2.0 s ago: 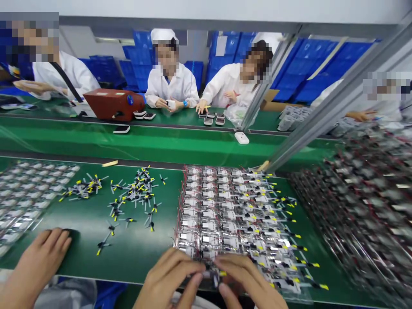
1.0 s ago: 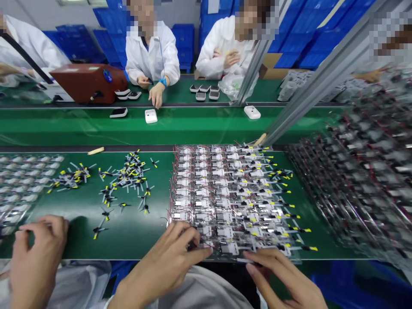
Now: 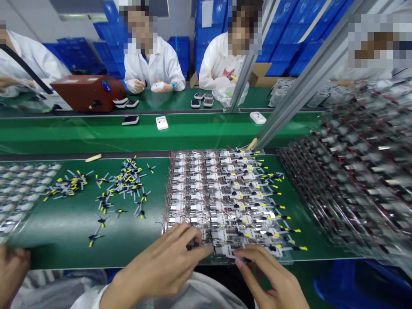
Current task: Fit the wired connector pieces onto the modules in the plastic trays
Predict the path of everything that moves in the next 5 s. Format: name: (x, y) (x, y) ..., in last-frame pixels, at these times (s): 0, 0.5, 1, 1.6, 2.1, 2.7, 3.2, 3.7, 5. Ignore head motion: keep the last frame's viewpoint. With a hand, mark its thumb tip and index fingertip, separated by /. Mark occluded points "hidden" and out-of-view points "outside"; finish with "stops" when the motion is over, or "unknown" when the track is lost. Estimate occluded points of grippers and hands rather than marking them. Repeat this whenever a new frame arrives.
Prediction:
black wired connector with yellow tip: hidden (272, 210) (220, 164) (218, 167) (219, 161) (214, 166) stops
left hand: (192, 260)/(211, 254) (200, 168)/(206, 171) (206, 168)/(212, 169) (202, 169)/(214, 171) (206, 169)/(213, 165) (211, 171)/(212, 165) stops
right hand: (242, 261)/(236, 260) (258, 206)/(252, 207) (219, 162)/(218, 164) (217, 163)/(217, 166) (224, 163)/(219, 162) (216, 164)/(216, 166) (217, 165)/(215, 167) stops

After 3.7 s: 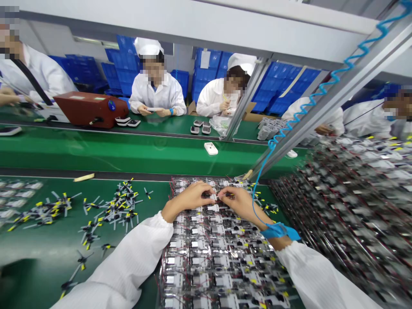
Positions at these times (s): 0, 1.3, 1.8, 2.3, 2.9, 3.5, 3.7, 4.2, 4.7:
black wired connector with yellow tip: hidden hidden hidden (155, 187) (217, 187) (228, 188) (227, 188) (215, 187) (214, 189)
left hand: (215, 203)/(214, 197) (214, 203)/(215, 197) (149, 190)/(155, 184) (155, 190)/(156, 190) (213, 191)/(215, 184) (204, 193)/(213, 193) (208, 193)/(214, 191) (210, 192)/(213, 187) (212, 193)/(214, 187)
right hand: (221, 196)/(218, 198) (221, 198)/(217, 197) (251, 208)/(248, 203) unknown

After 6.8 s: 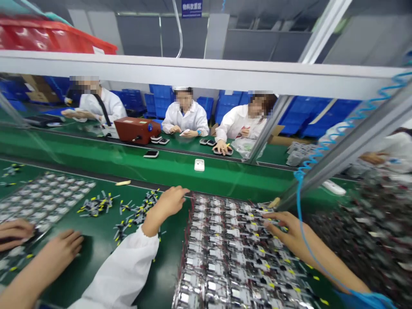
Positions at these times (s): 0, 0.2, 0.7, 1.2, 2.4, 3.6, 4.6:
black wired connector with yellow tip: hidden hidden (160, 201) (240, 197) (239, 202) (233, 200) (232, 200)
left hand: (183, 200)/(190, 194) (156, 210)/(160, 206) (167, 202)/(169, 204) (242, 190)/(235, 194) (229, 206)/(234, 202) stops
right hand: (264, 222)/(262, 218) (259, 222)/(256, 217) (259, 223)/(255, 217) (241, 201)/(241, 201) (246, 201)/(241, 202) (231, 198)/(235, 203) (231, 200)/(234, 203)

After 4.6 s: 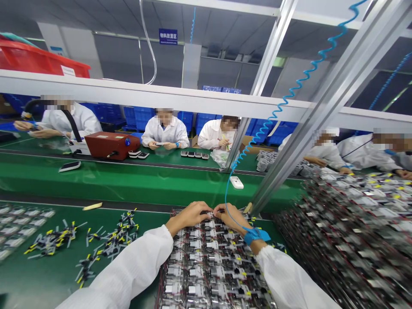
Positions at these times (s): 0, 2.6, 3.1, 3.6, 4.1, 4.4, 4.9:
left hand: (211, 217)/(215, 213) outside outside outside outside outside outside

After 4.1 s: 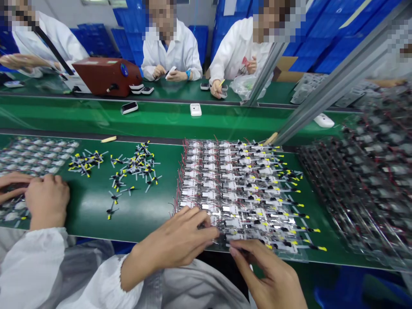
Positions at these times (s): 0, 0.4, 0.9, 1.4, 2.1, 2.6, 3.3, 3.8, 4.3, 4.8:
black wired connector with yellow tip: (236, 247) (216, 236) (216, 237) (215, 235) hidden hidden hidden hidden hidden hidden
black wired connector with yellow tip: hidden hidden hidden hidden hidden hidden (203, 263) (230, 244) (215, 243) (193, 235)
left hand: (210, 241)/(212, 240) (208, 246)/(215, 235) (209, 246)/(214, 235) (209, 243)/(215, 234) (211, 250)/(216, 231) (148, 188)/(148, 191) (195, 254)/(194, 262) (174, 236)/(191, 234) (179, 238)/(188, 239) (185, 245)/(192, 228)
right hand: (236, 250)/(231, 249) (221, 240)/(215, 243) (220, 243)/(216, 246) (220, 241)/(215, 243) (231, 258)/(230, 231) unknown

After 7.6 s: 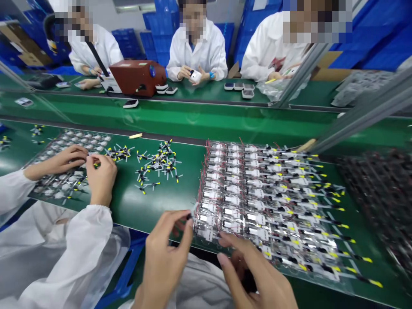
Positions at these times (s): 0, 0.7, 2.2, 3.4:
black wired connector with yellow tip: (191, 215) (288, 244) (254, 227) (241, 225)
left hand: (187, 222)/(187, 216) (216, 224)/(239, 227) (226, 223)/(233, 228) (233, 227)/(241, 222)
right hand: (225, 253)/(222, 236) (297, 243)/(282, 240) (259, 231)/(250, 228) (248, 225)/(240, 227)

